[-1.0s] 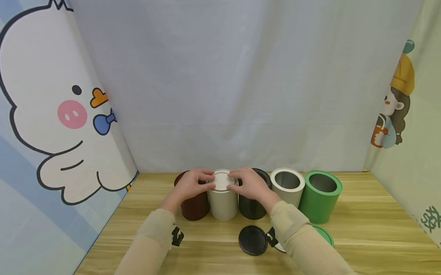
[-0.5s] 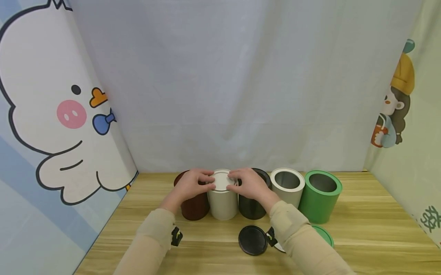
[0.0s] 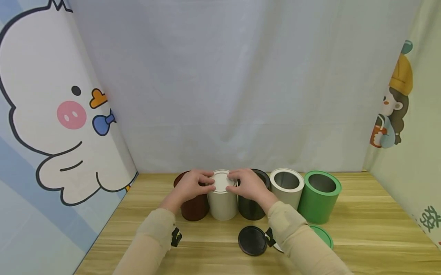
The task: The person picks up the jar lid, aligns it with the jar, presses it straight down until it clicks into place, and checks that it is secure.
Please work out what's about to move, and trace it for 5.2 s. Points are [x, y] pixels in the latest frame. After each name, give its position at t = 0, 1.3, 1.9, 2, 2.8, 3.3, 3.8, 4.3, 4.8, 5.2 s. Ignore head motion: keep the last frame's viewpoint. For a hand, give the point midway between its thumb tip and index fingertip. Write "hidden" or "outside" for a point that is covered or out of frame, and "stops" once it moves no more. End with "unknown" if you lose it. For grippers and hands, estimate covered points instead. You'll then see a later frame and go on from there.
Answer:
left hand: [212, 182] [213, 182] [212, 183] [213, 182] [212, 180] [217, 185] [224, 191] [229, 197] [233, 206] [237, 218]
right hand: [224, 180] [224, 180] [224, 180] [224, 180] [231, 181] [237, 185] [243, 192] [251, 197] [254, 205] [255, 219]

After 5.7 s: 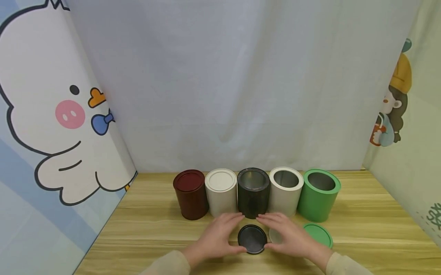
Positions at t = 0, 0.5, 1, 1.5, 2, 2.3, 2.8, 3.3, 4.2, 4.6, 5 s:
black round jar lid: [252, 239] [252, 239] [252, 239] [252, 239] [252, 240] [252, 240] [253, 241] [254, 233] [255, 220] [255, 213] [254, 207]
left hand: [241, 226] [243, 230] [244, 233] [243, 233] [243, 234] [243, 234] [243, 234] [243, 228] [243, 214] [243, 208] [243, 203]
right hand: [256, 227] [253, 229] [253, 232] [252, 233] [251, 233] [251, 233] [253, 234] [254, 228] [257, 214] [258, 208] [259, 203]

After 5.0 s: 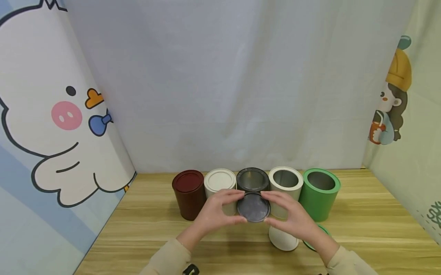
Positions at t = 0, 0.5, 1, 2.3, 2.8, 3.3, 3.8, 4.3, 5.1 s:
black round jar lid: [254, 207] [254, 196] [254, 184] [252, 176] stops
left hand: [242, 203] [242, 193] [243, 182] [243, 174] [243, 176] [243, 176] [244, 178] stops
right hand: [258, 203] [260, 193] [259, 181] [256, 173] [256, 174] [256, 175] [252, 177] stops

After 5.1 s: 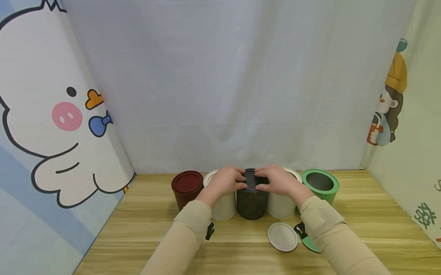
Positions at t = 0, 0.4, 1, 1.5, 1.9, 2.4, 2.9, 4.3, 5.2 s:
left hand: [243, 181] [243, 181] [243, 182] [243, 181] [243, 181] [243, 179] [251, 186] [273, 224] [275, 230]
right hand: [251, 179] [251, 179] [249, 180] [250, 180] [250, 180] [252, 179] [261, 187] [283, 219] [281, 229]

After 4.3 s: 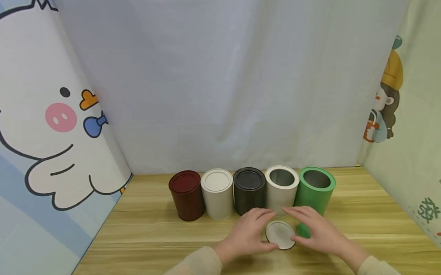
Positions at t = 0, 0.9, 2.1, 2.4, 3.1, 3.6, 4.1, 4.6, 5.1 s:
white round jar lid: [280, 235] [280, 235] [280, 237] [280, 238] [283, 228] [283, 220] [285, 207] [286, 191] [283, 182]
left hand: [271, 223] [273, 228] [267, 230] [268, 232] [269, 221] [269, 213] [270, 200] [270, 186] [268, 179]
right hand: [280, 218] [279, 227] [279, 230] [279, 232] [282, 224] [282, 216] [284, 204] [285, 190] [283, 181]

